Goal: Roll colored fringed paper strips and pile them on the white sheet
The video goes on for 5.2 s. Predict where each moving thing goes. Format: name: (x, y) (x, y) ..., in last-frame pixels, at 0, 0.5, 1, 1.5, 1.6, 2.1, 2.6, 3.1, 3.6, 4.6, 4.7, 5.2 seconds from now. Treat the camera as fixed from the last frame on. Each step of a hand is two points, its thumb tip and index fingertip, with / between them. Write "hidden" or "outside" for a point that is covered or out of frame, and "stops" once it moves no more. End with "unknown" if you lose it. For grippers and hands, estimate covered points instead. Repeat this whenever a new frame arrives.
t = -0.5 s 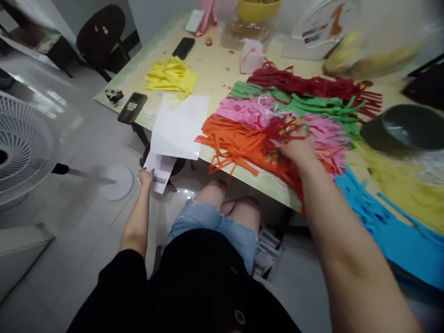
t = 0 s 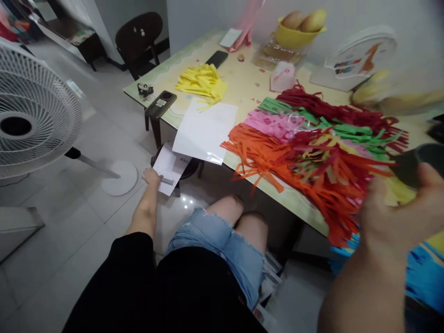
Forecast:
white printed packaging envelope: (169, 169) (168, 166) (146, 143) (295, 228) (295, 224) (298, 226) (288, 229) (284, 222) (301, 225) (284, 214) (301, 218) (308, 223)
left hand: (161, 175)/(152, 170) (160, 169)/(155, 165) (143, 179)/(138, 179) (285, 211)/(278, 184) (295, 205)/(283, 188) (302, 215)/(279, 210) (319, 215)/(282, 200) (271, 192)/(262, 197) (278, 195)/(256, 204) (277, 197)/(269, 183) (286, 201)/(279, 189) (293, 193)/(275, 183)
right hand: (348, 171)/(409, 161) (322, 216)/(350, 199) (254, 223)/(258, 207) (318, 252)/(302, 234) (309, 250)/(296, 232) (301, 245)/(283, 234) (294, 234)/(287, 228) (341, 231)/(298, 222) (386, 228)/(346, 237) (326, 229)/(334, 220) (352, 227)/(364, 225) (368, 231)/(364, 233)

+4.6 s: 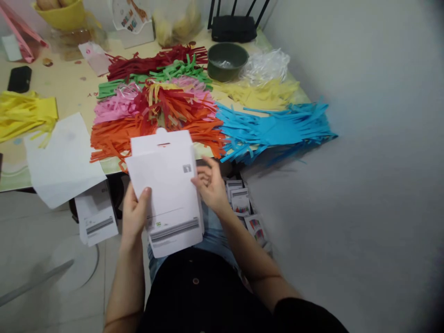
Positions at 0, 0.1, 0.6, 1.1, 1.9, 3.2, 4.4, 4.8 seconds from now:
white printed packaging envelope: (166, 192) (173, 187) (171, 193) (173, 192) (174, 198) (175, 211) (180, 209) (180, 205)
left hand: (148, 188)/(144, 177) (153, 186)/(150, 177) (142, 183)/(129, 185) (141, 183)/(135, 189) (141, 181)/(139, 182) (162, 191)/(164, 188) (175, 180)/(169, 177) (168, 179)/(169, 179)
right hand: (190, 179)/(197, 163) (194, 166)/(204, 155) (197, 164)/(202, 164) (198, 166)/(203, 168) (196, 172)/(202, 172) (185, 183)/(173, 186) (188, 173)/(185, 172) (229, 180)/(230, 184)

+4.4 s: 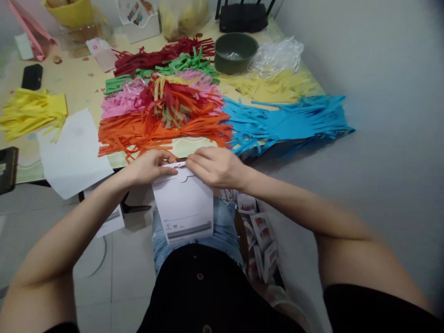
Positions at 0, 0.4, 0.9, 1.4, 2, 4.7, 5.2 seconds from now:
white printed packaging envelope: (185, 202) (184, 198) (186, 201) (186, 199) (180, 198) (166, 219) (168, 222)
left hand: (180, 173)/(174, 171) (174, 172)/(174, 172) (159, 173)/(161, 175) (164, 173)/(168, 172) (154, 160)/(161, 160) unknown
right hand: (194, 166)/(191, 165) (235, 175)/(236, 179) (201, 166)/(196, 170) (231, 170)/(220, 162) (186, 171)/(187, 163) (190, 191)/(188, 182) (193, 194)/(182, 187)

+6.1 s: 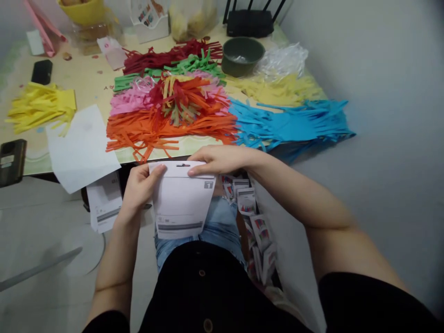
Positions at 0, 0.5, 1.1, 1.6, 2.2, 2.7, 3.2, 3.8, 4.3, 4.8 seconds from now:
white printed packaging envelope: (182, 199) (179, 197) (184, 197) (185, 197) (175, 200) (111, 215) (79, 189) (82, 191) (84, 191) (86, 182)
left hand: (168, 163)/(168, 172) (166, 173)/(164, 169) (175, 171)/(171, 165) (179, 169)/(174, 165) (167, 169)/(166, 164) (92, 189)/(100, 193) (61, 162)/(64, 171) (74, 161)/(79, 169) (73, 159)/(83, 163) (60, 151)/(58, 158)
right hand: (185, 176)/(192, 178) (194, 173)/(196, 171) (187, 175)/(189, 171) (185, 170)/(190, 168) (173, 170)/(174, 168) (94, 159)/(100, 158) (113, 168)/(107, 166) (93, 130)/(85, 129) (96, 128)/(85, 128) (82, 105)/(74, 96)

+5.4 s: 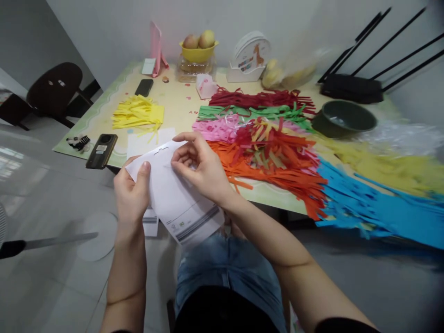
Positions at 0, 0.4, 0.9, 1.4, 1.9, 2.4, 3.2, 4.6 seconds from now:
multicolored paper tassel bundle: (267, 144) (267, 144) (267, 144) (269, 139) (296, 127) (216, 176) (202, 183) hidden
white printed packaging envelope: (175, 192) (181, 207) (162, 151) (163, 156) (160, 157) (156, 155) (155, 166) (165, 199)
left hand: (148, 162)/(148, 161) (139, 183)/(134, 180) (123, 173)/(124, 162) (171, 167)/(163, 156) (179, 170)/(178, 163) (176, 169)/(178, 160) (144, 163)/(140, 157) (137, 199)/(135, 195)
right hand: (175, 164)/(172, 142) (196, 183)/(201, 150) (163, 168)/(156, 141) (263, 139)/(255, 125) (300, 142)/(296, 105) (206, 179)/(192, 170) (191, 183)/(178, 175) unknown

